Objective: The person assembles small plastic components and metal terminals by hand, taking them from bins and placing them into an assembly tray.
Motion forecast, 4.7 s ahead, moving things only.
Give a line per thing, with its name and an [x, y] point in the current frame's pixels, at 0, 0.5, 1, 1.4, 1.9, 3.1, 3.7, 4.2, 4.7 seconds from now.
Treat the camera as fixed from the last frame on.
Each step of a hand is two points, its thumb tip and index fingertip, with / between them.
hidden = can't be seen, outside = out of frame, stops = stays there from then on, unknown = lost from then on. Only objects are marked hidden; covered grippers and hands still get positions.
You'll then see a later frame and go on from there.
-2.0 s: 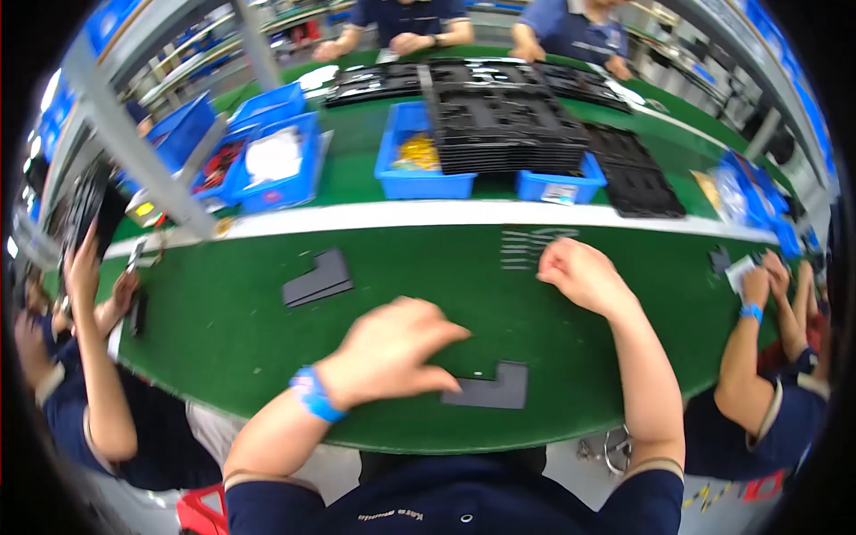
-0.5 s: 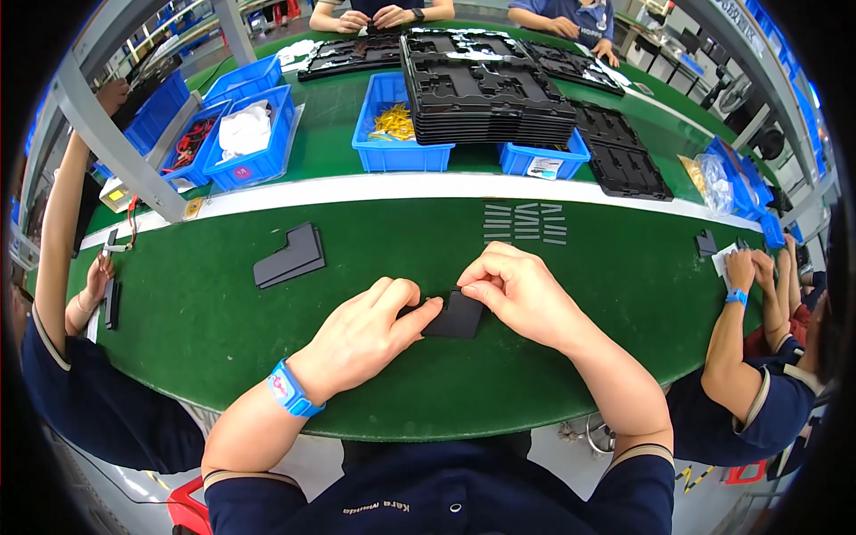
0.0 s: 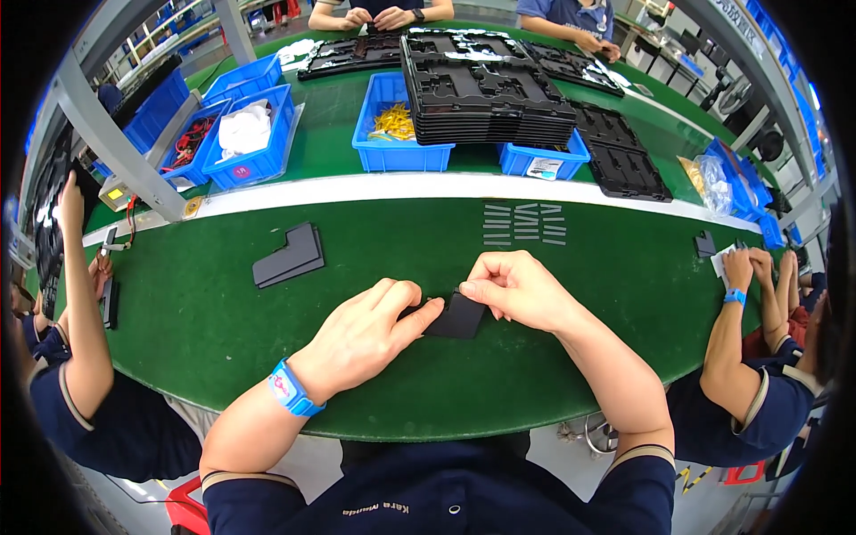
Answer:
black L-shaped flat part: [453, 320] [425, 280] [418, 274] [420, 273] [380, 256] [326, 249] stops
thin grey strip: [463, 292] [433, 248] [425, 240] [428, 238] [386, 227] hidden hidden hidden hidden
left hand: [411, 336]/[438, 304] [393, 310]/[405, 269] [382, 302]/[400, 259] [385, 302]/[400, 260] [355, 284]/[360, 247] [355, 299]/[368, 238] [397, 322]/[416, 286] [420, 412]/[430, 345] [415, 396]/[438, 357]
right hand: [460, 286]/[471, 297] [465, 282]/[448, 244] [452, 296]/[440, 238] [457, 292]/[443, 233] [457, 308]/[446, 238] [689, 249]/[676, 222] [464, 356]/[427, 322] [551, 232]/[558, 227] [499, 203]/[503, 200]

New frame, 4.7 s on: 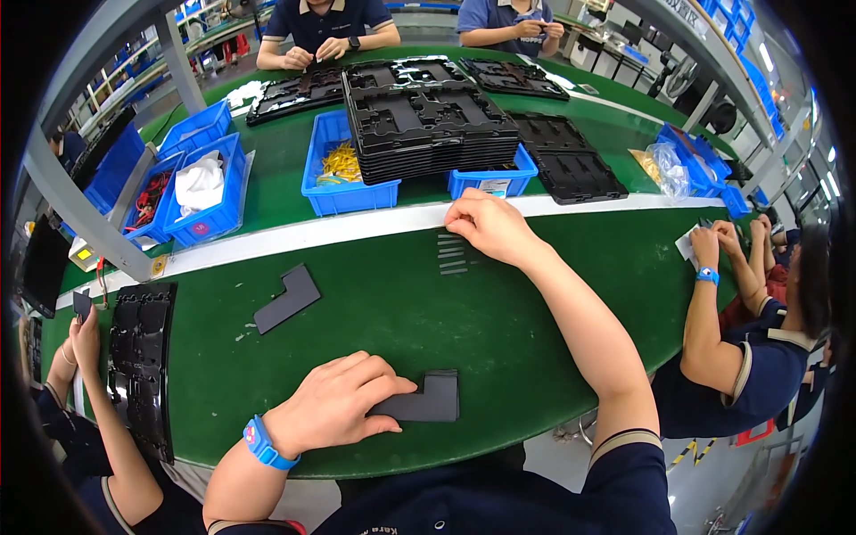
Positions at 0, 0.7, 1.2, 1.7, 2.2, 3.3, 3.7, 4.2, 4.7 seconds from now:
black L-shaped flat part: [425, 400] [395, 347] [397, 347] [404, 349] [407, 350] [375, 319] [373, 316] [399, 342] [401, 345]
thin grey strip: hidden hidden [409, 304] [407, 317] [407, 321] [380, 289] [376, 283] [401, 312] [403, 314]
left hand: [398, 430]/[412, 390] [360, 376]/[376, 337] [359, 377]/[382, 340] [363, 371]/[386, 340] unknown
right hand: [453, 228]/[456, 224] [442, 254]/[424, 240] [414, 310]/[411, 306] [412, 314]/[408, 311] [412, 319]/[409, 317] [417, 316]/[396, 283] [408, 328]/[390, 280] [408, 313]/[408, 309] [412, 312]/[410, 309]

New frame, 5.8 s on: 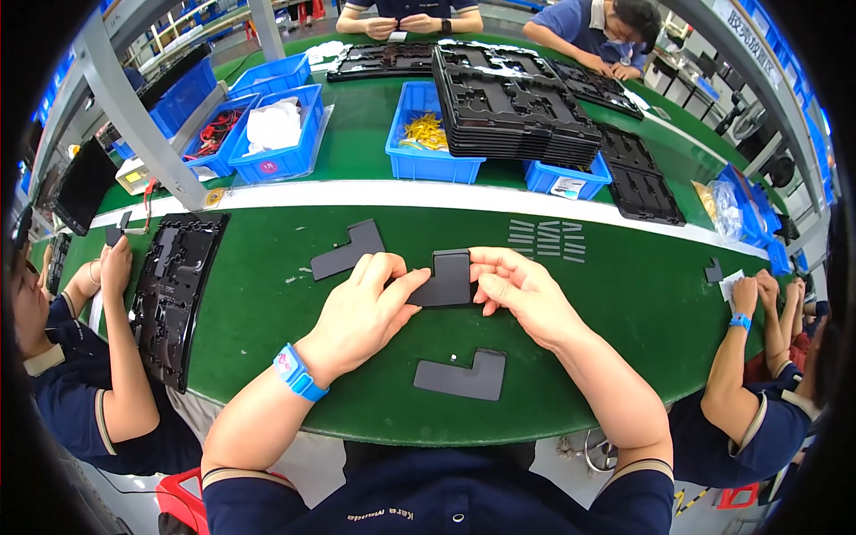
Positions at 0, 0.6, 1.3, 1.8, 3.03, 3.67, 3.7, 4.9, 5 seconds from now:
black L-shaped flat part: [444, 284] [441, 284] [442, 280] [455, 305] [455, 315] [426, 278] [416, 267] [342, 253] [342, 253]
thin grey strip: [451, 251] [447, 252] [447, 247] [463, 277] [464, 287] [437, 247] [423, 234] hidden hidden
left hand: [406, 311]/[423, 274] [403, 316]/[423, 276] [404, 312]/[423, 273] [414, 325]/[443, 292] unknown
right hand: [479, 274]/[464, 257] [471, 295]/[462, 248] [472, 286]/[463, 248] [470, 265]/[476, 278] [460, 282]/[473, 293] [496, 273]/[479, 254] [505, 265]/[492, 250] [523, 255]/[526, 254] [520, 254]/[517, 252]

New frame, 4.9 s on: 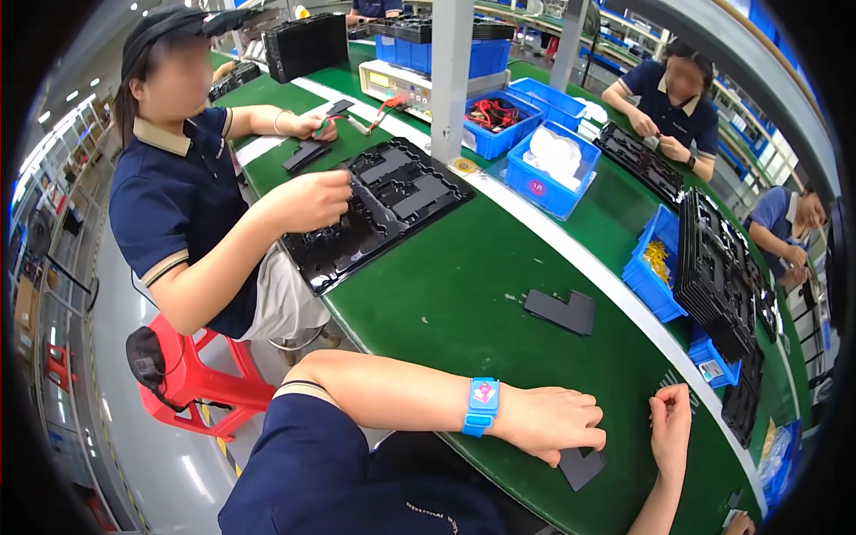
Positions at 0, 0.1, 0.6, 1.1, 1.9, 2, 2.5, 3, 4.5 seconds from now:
black L-shaped flat part: [578, 463] [581, 455] [586, 419] [586, 427] [587, 427] [588, 428] [603, 382] [606, 376] [567, 305]
thin grey strip: hidden hidden hidden [604, 411] [604, 411] [606, 411] [624, 363] [626, 354] hidden
left hand: [549, 458]/[594, 441] [550, 453]/[597, 436] [545, 418]/[589, 409] [544, 414]/[589, 410] [551, 414]/[589, 411] [546, 413]/[591, 410] [558, 385]/[600, 368] [559, 378]/[602, 361] [529, 313]/[557, 282]
right hand: [654, 401]/[656, 401] [654, 398]/[654, 395] [632, 398]/[632, 387] [608, 414]/[609, 414] [608, 411]/[607, 418] [608, 411]/[607, 420] [631, 399]/[629, 371] [616, 404]/[633, 360] [730, 410]/[747, 404]

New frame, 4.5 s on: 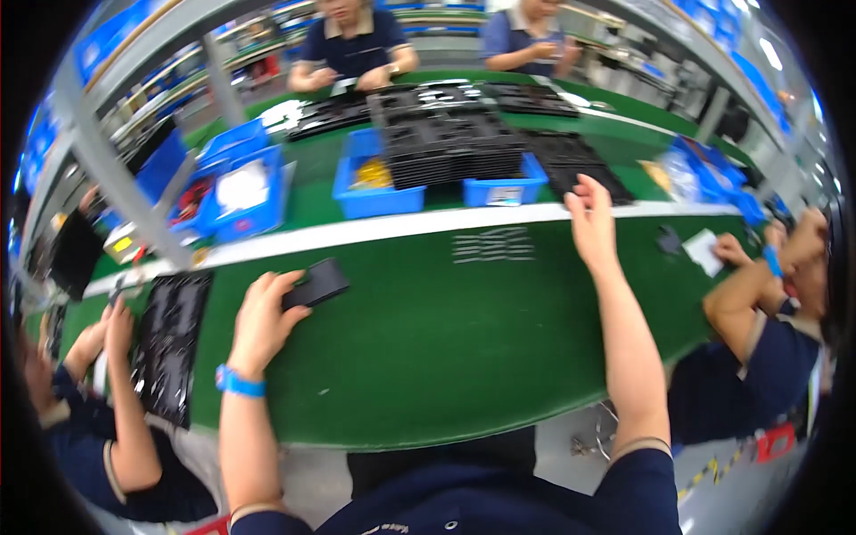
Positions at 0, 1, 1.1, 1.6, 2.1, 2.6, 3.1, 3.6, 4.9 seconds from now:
black L-shaped flat part: hidden hidden hidden [445, 380] [449, 382] [422, 326] [418, 319] [423, 319] [433, 318]
left hand: [302, 316]/[295, 277] [282, 301]/[284, 276] [320, 305]/[328, 291] [400, 354]/[402, 326] [412, 405]/[434, 362] [387, 355]/[404, 315] [381, 342]/[399, 307] unknown
right hand: [561, 198]/[575, 178] [608, 273]/[579, 234] [557, 297]/[523, 257] [437, 326]/[437, 301] [508, 268]/[513, 259] [484, 259]/[489, 255] [436, 291]/[431, 288] [436, 292]/[430, 289] [438, 293]/[441, 299]

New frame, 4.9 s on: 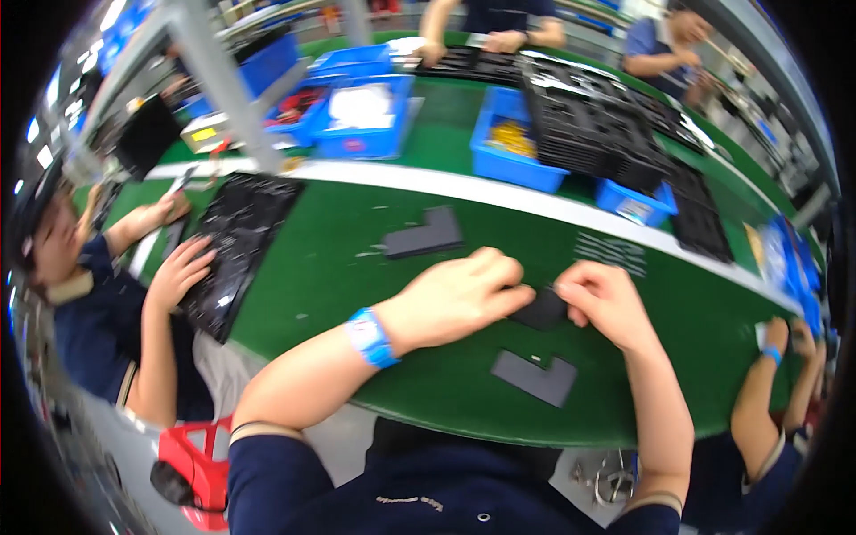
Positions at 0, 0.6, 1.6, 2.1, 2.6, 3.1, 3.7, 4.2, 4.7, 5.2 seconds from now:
black L-shaped flat part: [540, 309] [549, 269] [520, 264] [499, 240] [428, 230] [422, 232] [422, 232] [422, 232] hidden hidden
black L-shaped flat part: [536, 379] [536, 379] [536, 379] [536, 379] [536, 379] [536, 379] [535, 361] [533, 351] [530, 332] [531, 339]
thin grey strip: hidden [557, 244] [539, 237] [517, 210] [436, 205] hidden hidden hidden hidden hidden
thin grey strip: hidden hidden hidden hidden hidden hidden hidden hidden [559, 283] [542, 313]
left hand: [495, 314]/[525, 292] [503, 288]/[521, 260] [480, 285]/[505, 252] [462, 263]/[485, 228] [405, 251]/[410, 220] [480, 322]/[507, 282] [492, 370]/[536, 337] [500, 361]/[532, 334] [478, 345]/[520, 320] [487, 343]/[518, 325]
right hand: [557, 287]/[556, 293] [583, 270]/[571, 244] [541, 307]/[555, 234] [601, 259]/[604, 251] [582, 275]/[590, 276] [588, 270]/[594, 265] [580, 285]/[582, 278] [581, 290]/[580, 279] [560, 291]/[560, 285] [547, 316]/[546, 311]

